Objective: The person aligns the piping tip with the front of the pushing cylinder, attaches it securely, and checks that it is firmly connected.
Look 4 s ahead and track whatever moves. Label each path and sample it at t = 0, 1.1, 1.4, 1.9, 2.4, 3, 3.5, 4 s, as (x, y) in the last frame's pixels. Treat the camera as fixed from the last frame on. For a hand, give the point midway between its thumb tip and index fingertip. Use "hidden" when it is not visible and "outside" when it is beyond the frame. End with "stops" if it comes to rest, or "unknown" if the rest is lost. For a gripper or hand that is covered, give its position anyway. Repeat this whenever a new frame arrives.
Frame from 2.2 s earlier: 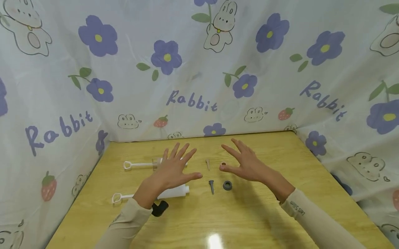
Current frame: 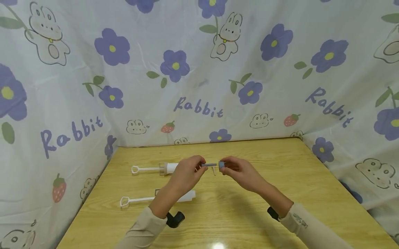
white piping syringe with gray collar: (170, 197) (170, 197) (170, 197) (170, 197) (170, 196) (172, 184) (173, 172) (185, 171)
left hand: (202, 166) (207, 165) (209, 167) (207, 166) (185, 191) (186, 180) (189, 168) (200, 168)

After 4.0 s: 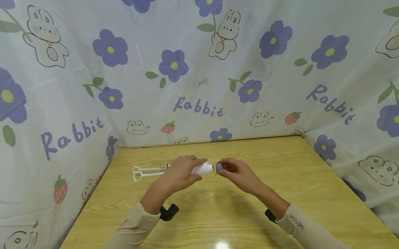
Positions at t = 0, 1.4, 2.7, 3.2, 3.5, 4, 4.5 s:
white piping syringe with gray collar: (184, 172) (187, 170) (165, 196) stops
gray piping tip: hidden (224, 168) (197, 193) stops
gray coupler ring: (219, 167) (215, 169) (189, 194) stops
left hand: (199, 168) (203, 169) (177, 194) (183, 190) (198, 167) (210, 164) (210, 167)
right hand: (211, 167) (207, 168) (215, 161) (218, 161) (221, 160) (221, 167) (222, 168)

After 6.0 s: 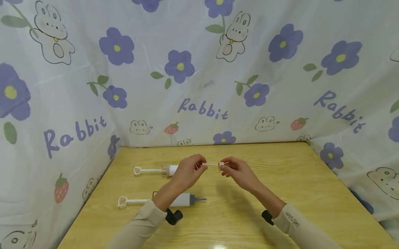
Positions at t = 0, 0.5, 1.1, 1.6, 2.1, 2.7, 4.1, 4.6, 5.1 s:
white piping syringe with pink collar: (174, 170) (174, 170) (174, 170) (174, 170) (174, 171) (177, 162) (187, 170) stops
pink piping tip: (210, 165) (211, 167) hidden hidden hidden hidden hidden (223, 171) (222, 172)
pink coupler ring: (221, 165) (216, 165) (214, 167) (219, 164) (218, 168) (223, 163) (215, 171) stops
left hand: (202, 165) (205, 168) (208, 169) (194, 161) (178, 172) (185, 159) (196, 170) stops
right hand: (215, 164) (209, 164) (208, 165) (212, 163) (211, 166) (216, 160) (208, 168) (206, 170) (205, 171)

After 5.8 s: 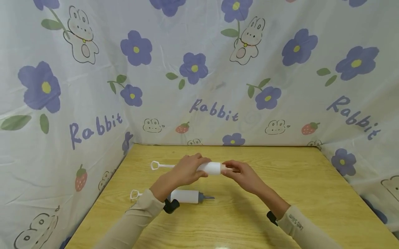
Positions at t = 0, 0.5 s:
white piping syringe with pink collar: (197, 167) (181, 169)
pink piping tip: (230, 169) (209, 168)
pink coupler ring: (223, 169) (203, 168)
left hand: (203, 167) (188, 168)
right hand: (217, 166) (224, 161)

